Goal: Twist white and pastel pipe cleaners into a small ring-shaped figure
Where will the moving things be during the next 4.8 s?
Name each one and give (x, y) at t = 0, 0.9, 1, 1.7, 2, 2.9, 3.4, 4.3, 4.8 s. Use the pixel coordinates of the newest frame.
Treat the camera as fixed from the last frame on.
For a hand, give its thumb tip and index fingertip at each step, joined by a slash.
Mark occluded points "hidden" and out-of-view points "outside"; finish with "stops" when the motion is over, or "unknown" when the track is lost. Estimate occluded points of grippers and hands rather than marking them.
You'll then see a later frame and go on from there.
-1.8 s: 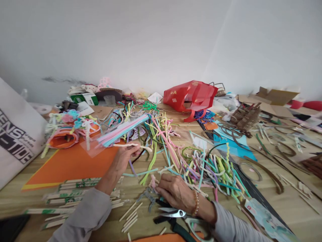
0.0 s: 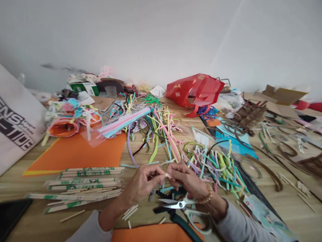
cream-white pipe cleaner: (165, 175) (164, 175) (164, 175) (167, 177) (165, 174) (150, 175) (173, 179) (170, 175) (171, 185)
left hand: (167, 177)/(165, 186) (165, 177)/(162, 182) (164, 177)/(161, 182) (163, 180)/(163, 185) (164, 175)/(163, 183) (162, 185)/(166, 187) (166, 188)/(170, 192) (174, 182)/(176, 174) (175, 181)/(180, 190)
right hand: (167, 170)/(171, 181) (165, 180)/(164, 177) (167, 178)/(165, 180) (165, 175)/(172, 183) (165, 180)/(164, 175) (167, 167)/(169, 178) (175, 161)/(173, 162) (176, 159)/(166, 161) (175, 162)/(168, 159)

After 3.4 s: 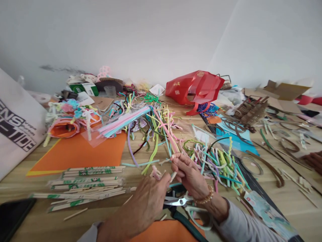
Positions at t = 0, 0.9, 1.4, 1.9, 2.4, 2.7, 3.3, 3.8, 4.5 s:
cream-white pipe cleaner: (173, 177) (170, 173) (171, 183) (177, 191) (200, 185) (196, 186) (186, 185) (188, 184) (188, 193)
small pink pipe cleaner figure: (155, 173) (155, 173) (155, 173) (155, 173) (155, 173) (159, 176) (157, 169) (158, 169) (164, 177)
left hand: (166, 185)/(170, 189) (174, 179)/(176, 172) (175, 179)/(180, 187) (181, 194)/(183, 203) (155, 166)/(153, 171) (159, 174)/(155, 179) (162, 166)/(157, 170) (163, 172)/(159, 172) (168, 174)/(165, 175)
right hand: (174, 159)/(172, 160) (176, 157)/(166, 159) (175, 159)/(167, 157) (175, 159)/(171, 160) (180, 160)/(175, 167) (174, 163)/(174, 171) (169, 168)/(168, 168) (167, 168)/(169, 172) (165, 172)/(166, 180)

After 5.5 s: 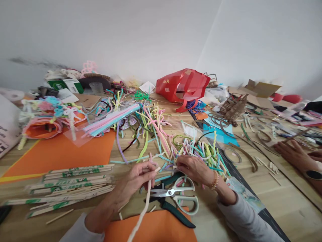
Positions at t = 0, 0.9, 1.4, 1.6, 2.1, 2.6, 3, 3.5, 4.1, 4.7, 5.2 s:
cream-white pipe cleaner: (147, 200) (136, 199) (133, 203) (127, 208) (134, 202) (133, 204) (131, 208) (129, 208) (124, 207) (128, 215) (130, 210)
left hand: (160, 174)/(157, 176) (155, 166)/(154, 172) (153, 166)/(153, 167) (153, 169)/(153, 170) (152, 175)/(153, 182) (153, 169)/(149, 178) (154, 172)/(152, 181) (154, 175)/(151, 183) (155, 177)/(149, 181) (156, 178)/(154, 189) (156, 175)/(156, 186)
right hand: (180, 167)/(180, 170) (158, 165)/(156, 169) (154, 167)/(153, 172) (155, 166)/(156, 174) (154, 171)/(159, 177) (157, 173)/(153, 173) (156, 172)/(155, 175) (155, 177)/(156, 181) (157, 178)/(156, 183) (156, 175)/(160, 181) (157, 177)/(156, 183)

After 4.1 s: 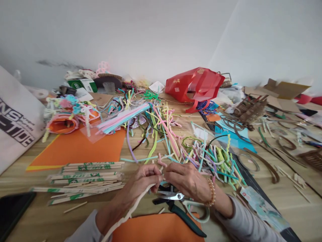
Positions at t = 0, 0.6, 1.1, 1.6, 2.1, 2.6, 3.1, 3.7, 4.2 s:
cream-white pipe cleaner: (134, 206) (139, 215) (141, 210) (128, 218) (128, 207) (134, 203) (139, 201) (142, 199) (159, 198)
left hand: (165, 179)/(160, 182) (167, 179)/(165, 191) (166, 177)/(166, 188) (167, 182)/(163, 191) (161, 170)/(160, 181) (163, 172)/(159, 183) (163, 168)/(158, 180) (162, 171)/(166, 174) (159, 171)/(157, 173)
right hand: (168, 180)/(166, 185) (167, 177)/(171, 183) (168, 179)/(167, 185) (168, 182)/(170, 187) (167, 169)/(169, 178) (169, 167)/(170, 175) (169, 164)/(167, 171) (170, 163)/(170, 167) (170, 163)/(170, 168)

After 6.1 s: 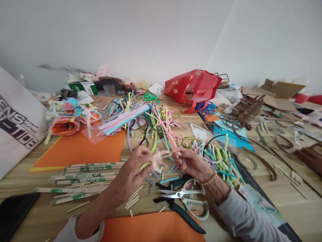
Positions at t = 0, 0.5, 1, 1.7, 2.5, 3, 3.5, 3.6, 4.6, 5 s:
cream-white pipe cleaner: (155, 161) (135, 151) (139, 169) (159, 198) (160, 208) (158, 197) (161, 195) (161, 195) (160, 193) (162, 198)
left hand: (155, 164)/(158, 168) (133, 147)/(140, 147) (138, 147)/(141, 145) (164, 172)/(167, 179) (165, 170)/(165, 184) (162, 167)/(161, 180) (164, 171)/(164, 176) (163, 171)/(163, 175) (162, 168)/(162, 179) (162, 171)/(160, 184)
right hand: (178, 156)/(174, 153) (170, 160)/(165, 162) (174, 155)/(169, 158) (167, 166)/(163, 167) (163, 174)/(164, 176) (164, 172)/(163, 171) (165, 169)/(165, 170) (165, 170)/(165, 169) (163, 170)/(165, 171) (165, 170)/(166, 175)

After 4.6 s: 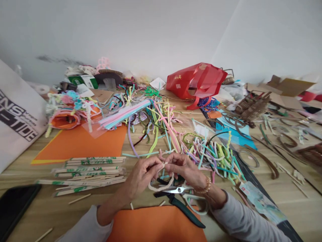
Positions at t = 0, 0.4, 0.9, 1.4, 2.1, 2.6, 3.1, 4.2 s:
cream-white pipe cleaner: (160, 188) (162, 193) (162, 192) (163, 195) (164, 197) (164, 199) (162, 195) (167, 195)
left hand: (163, 164)/(163, 175) (163, 167)/(161, 179) (164, 168)/(161, 174) (163, 166)/(162, 174) (164, 166)/(162, 174) (164, 167)/(160, 175) (164, 168)/(162, 176) (165, 169)/(164, 162)
right hand: (164, 166)/(166, 167) (166, 166)/(167, 171) (165, 166)/(166, 170) (165, 165)/(163, 170) (164, 166)/(164, 170) (166, 168)/(163, 171) (167, 165)/(168, 175) (167, 166)/(168, 171)

